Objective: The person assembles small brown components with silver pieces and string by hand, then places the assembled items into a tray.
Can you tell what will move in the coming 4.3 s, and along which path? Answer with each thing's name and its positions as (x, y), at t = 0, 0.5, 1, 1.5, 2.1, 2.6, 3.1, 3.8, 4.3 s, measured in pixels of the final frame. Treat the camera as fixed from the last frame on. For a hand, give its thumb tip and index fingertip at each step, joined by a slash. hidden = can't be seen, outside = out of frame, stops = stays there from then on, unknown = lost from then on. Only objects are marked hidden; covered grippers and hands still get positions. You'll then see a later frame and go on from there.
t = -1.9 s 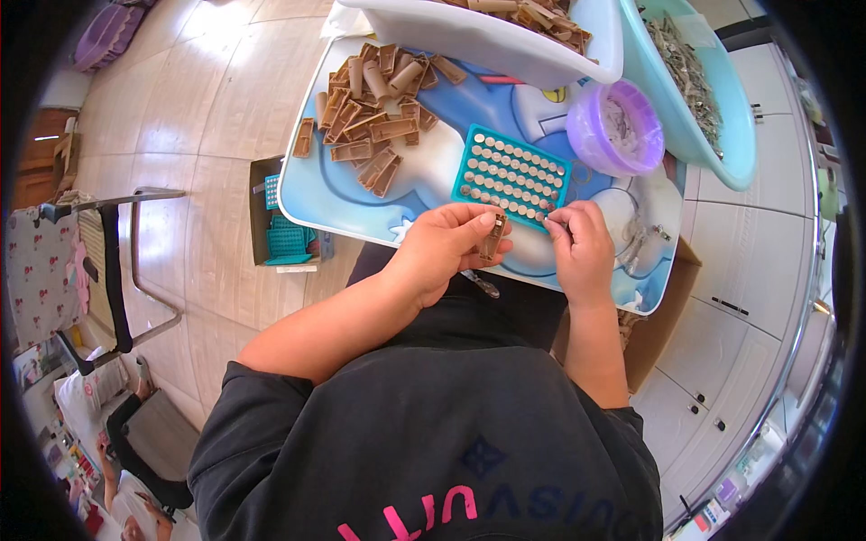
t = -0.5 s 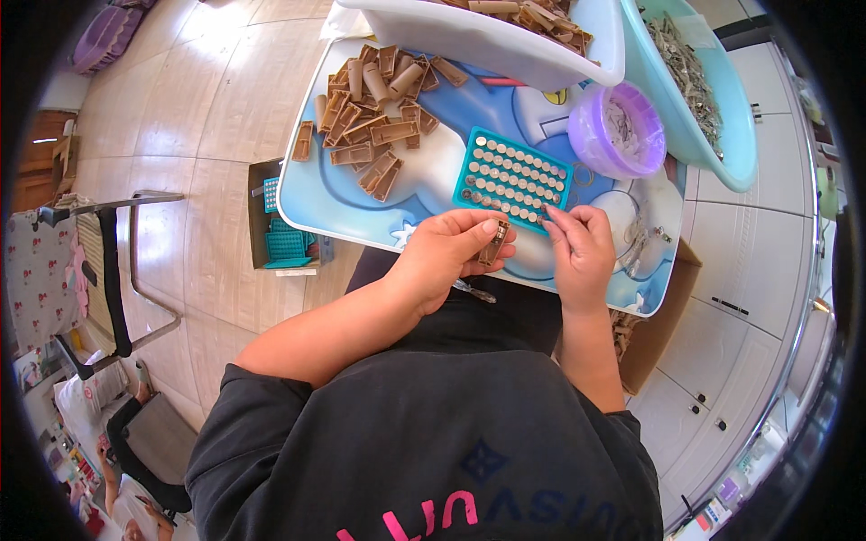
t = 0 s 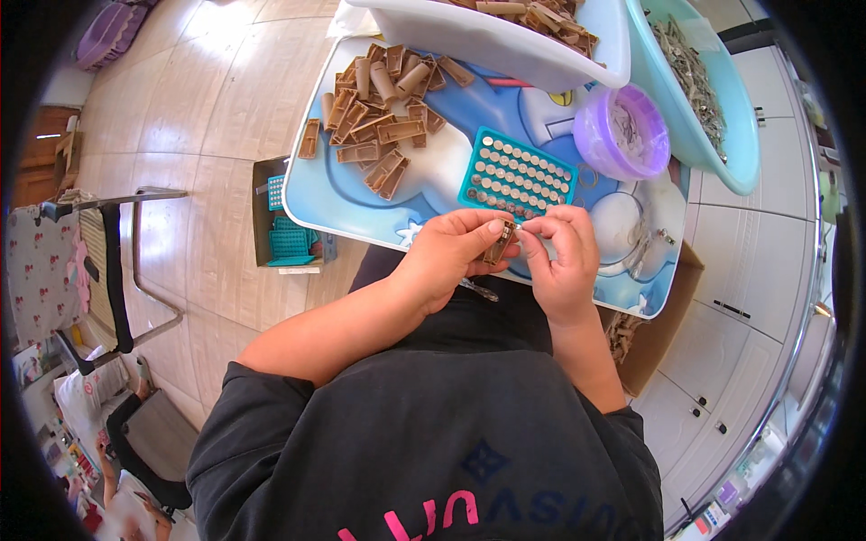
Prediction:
brown plastic half-shell: (499, 242) (499, 251) (494, 266) (469, 240) (496, 258) (507, 266) (502, 267) (521, 275) (533, 267)
brown plastic cover shell: (401, 130) (401, 130) (401, 130) (456, 138) (517, 256) (530, 267) (512, 265) (523, 271) (536, 263)
silver wire bundle with switch module: (480, 289) (482, 292) (474, 313) (458, 291) (481, 302) (491, 312) (490, 315) hidden hidden
left hand: (497, 221)/(509, 222) (495, 222)/(510, 221) (501, 237)/(512, 243) (469, 212)/(483, 213) (504, 227)/(517, 226) (510, 233)/(527, 238) (499, 223)/(529, 238) (524, 286)/(533, 212) (525, 276)/(526, 258)
right hand: (524, 233)/(536, 227) (509, 234)/(517, 232) (462, 164)/(459, 146) (471, 159)/(460, 119) (514, 278)/(528, 226) (514, 293)/(550, 236) (499, 295)/(527, 235) (531, 287)/(538, 247) (557, 262)/(544, 252)

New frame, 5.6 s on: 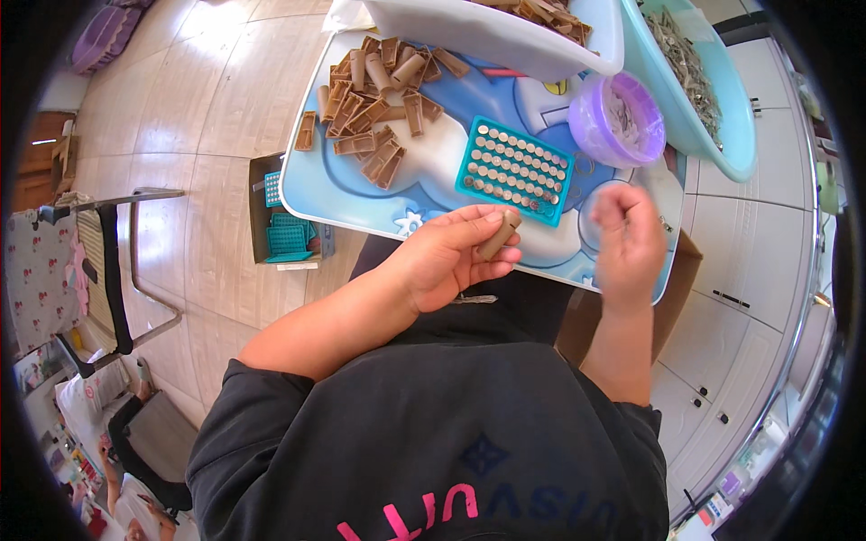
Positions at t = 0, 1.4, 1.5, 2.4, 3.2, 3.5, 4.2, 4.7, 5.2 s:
brown plastic half-shell: (497, 238) (504, 250) (504, 250) (508, 250) (526, 246) (528, 254) (642, 323) hidden hidden
brown plastic cover shell: (498, 235) (506, 248) (506, 248) (509, 247) (526, 243) (528, 251) (642, 322) hidden hidden
silver wire bundle with switch module: (637, 239) (637, 239) (637, 239) (637, 239) (637, 239) (637, 239) (637, 239) (637, 239) (599, 245)
left hand: (491, 213)/(513, 217) (504, 226)/(517, 228) (505, 227)/(518, 228) (508, 227)/(521, 223) (510, 239)/(525, 215) (506, 248)/(519, 230) (378, 172)/(368, 162) (383, 189)/(385, 176) (498, 358)/(488, 342)
right hand: (603, 201)/(602, 200) (530, 252)/(537, 244) (530, 252)/(537, 244) (531, 247)/(541, 240) (519, 259)/(532, 238) (532, 266)/(551, 243) (652, 326)/(651, 322) (671, 295)/(673, 293) (664, 238)/(662, 243)

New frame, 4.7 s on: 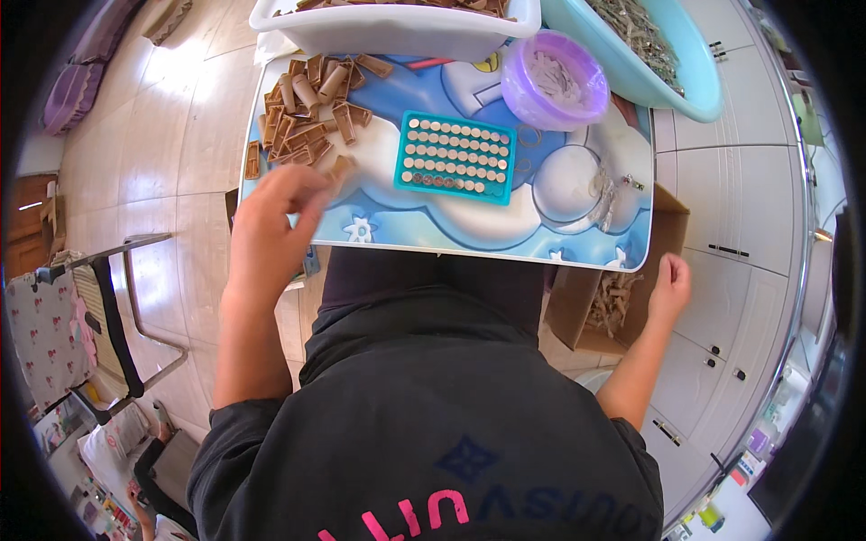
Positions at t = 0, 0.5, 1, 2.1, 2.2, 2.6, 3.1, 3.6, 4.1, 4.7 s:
silver wire bundle with switch module: (605, 203) (562, 217) (516, 233) (485, 263) (475, 267) (477, 264) (490, 265) (494, 252) stops
brown plastic half-shell: hidden hidden (460, 267) (449, 231) (449, 228) (444, 224) (453, 236) (452, 253) (455, 256) (446, 253)
left hand: (326, 200)/(325, 188) (466, 349)/(455, 334) (493, 214)/(521, 230) (485, 235)/(490, 231) (485, 230)/(488, 229) (479, 219)/(484, 219) (490, 246)/(490, 230) (483, 258)/(476, 247) (480, 258)/(473, 250) (479, 261)/(483, 248)
right hand: (661, 259)/(663, 256) (637, 199)/(637, 205) (546, 247)/(554, 237) (509, 263)/(516, 253) (500, 269)/(507, 259) (502, 275)/(509, 265) (498, 259)/(507, 235) (506, 251)/(513, 235) (501, 254)/(510, 243) (496, 265)/(511, 225)

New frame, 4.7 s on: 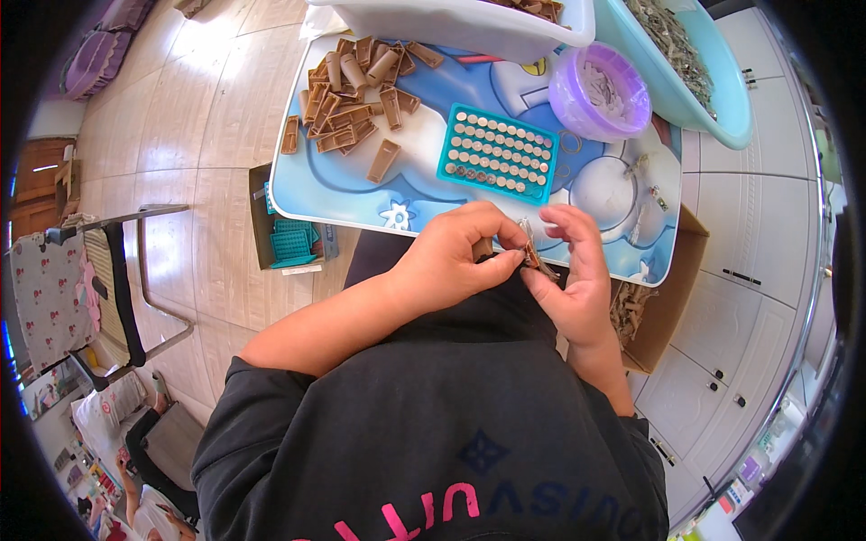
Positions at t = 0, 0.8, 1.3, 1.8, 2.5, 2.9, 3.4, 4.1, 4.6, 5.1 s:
left hand: (514, 259)/(519, 246) (496, 242)/(496, 233) (507, 256)/(512, 242) (504, 256)/(504, 248) (508, 252)/(508, 245) (502, 247)/(496, 245) (509, 257)/(504, 243) (508, 246)/(500, 234) (511, 253)/(505, 243) (522, 253)/(514, 242)
right hand: (529, 265)/(549, 227) (530, 279)/(529, 271) (532, 260)/(533, 253) (545, 247)/(529, 257) (545, 239)/(543, 248) (537, 242)/(541, 253) (539, 242)/(542, 256) (540, 243)/(546, 256) (538, 245)/(544, 255) (547, 237)/(545, 250)

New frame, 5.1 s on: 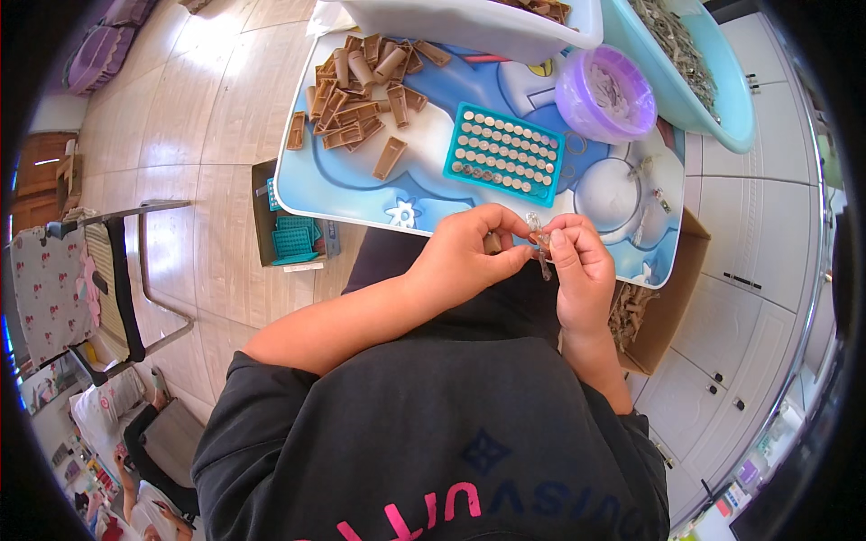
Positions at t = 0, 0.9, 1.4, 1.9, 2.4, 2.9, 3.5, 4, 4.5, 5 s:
silver wire bundle with switch module: (540, 248) (536, 248) (541, 246) (539, 267) (505, 240) (512, 238) (471, 271) (481, 288) (481, 285) (484, 302)
brown plastic half-shell: (491, 242) (490, 234) (490, 236) (490, 238) (468, 216) (472, 215) hidden hidden hidden hidden
left hand: (527, 253)/(518, 241) (520, 231)/(514, 235) (519, 224)/(517, 233) (536, 251)/(526, 230) (509, 213)/(506, 205) (507, 212)/(502, 200) (498, 176)/(509, 182) (505, 205)/(517, 218) (507, 207)/(521, 219) (499, 209)/(511, 209)
right hand: (551, 236)/(549, 249) (546, 235)/(551, 243) (555, 231)/(548, 238) (577, 223)/(550, 229) (524, 242)/(519, 228) (518, 243)/(519, 231) (501, 274)/(501, 268) (526, 231)/(536, 220) (526, 234)/(538, 230) (538, 229)/(547, 229)

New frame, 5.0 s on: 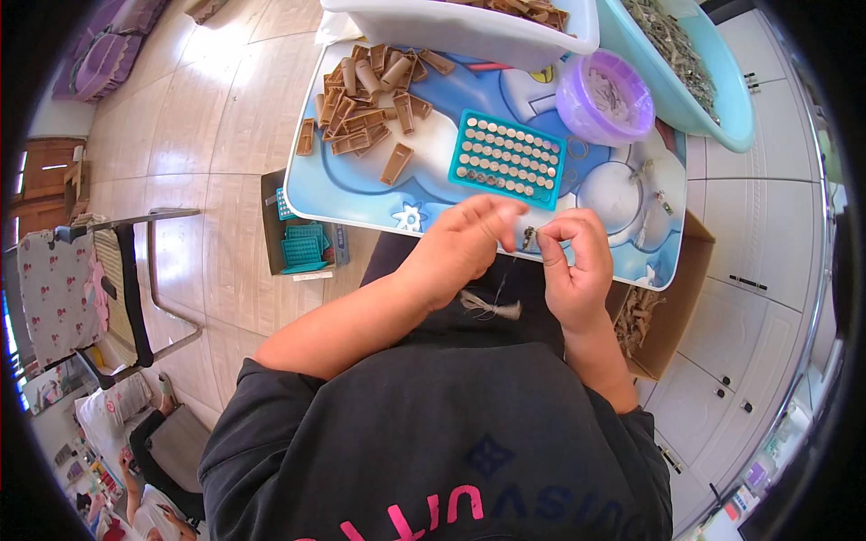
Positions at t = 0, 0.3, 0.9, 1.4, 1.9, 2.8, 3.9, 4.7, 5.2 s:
silver wire bundle with switch module: (490, 306) (462, 300) (471, 297) (478, 288) (494, 283) (480, 286) (477, 269) stops
brown plastic half-shell: hidden (483, 240) (509, 242) (496, 226) (489, 216) (486, 223) (492, 222) stops
silver button battery: hidden hidden hidden hidden hidden hidden hidden (522, 192) (501, 209)
left hand: (504, 214)/(516, 215) (491, 195)/(508, 192) (501, 210)/(530, 211) (496, 207)/(512, 200) (482, 195)/(489, 180) (480, 203)/(490, 188) (486, 205)/(497, 199) stops
right hand: (542, 233)/(551, 233) (534, 239)/(542, 237) (528, 231)/(535, 229) (503, 254)/(540, 228) (508, 254)/(523, 241) (489, 259)/(496, 230) (528, 204)/(538, 199) (529, 197)/(533, 185) (508, 215)/(515, 207)

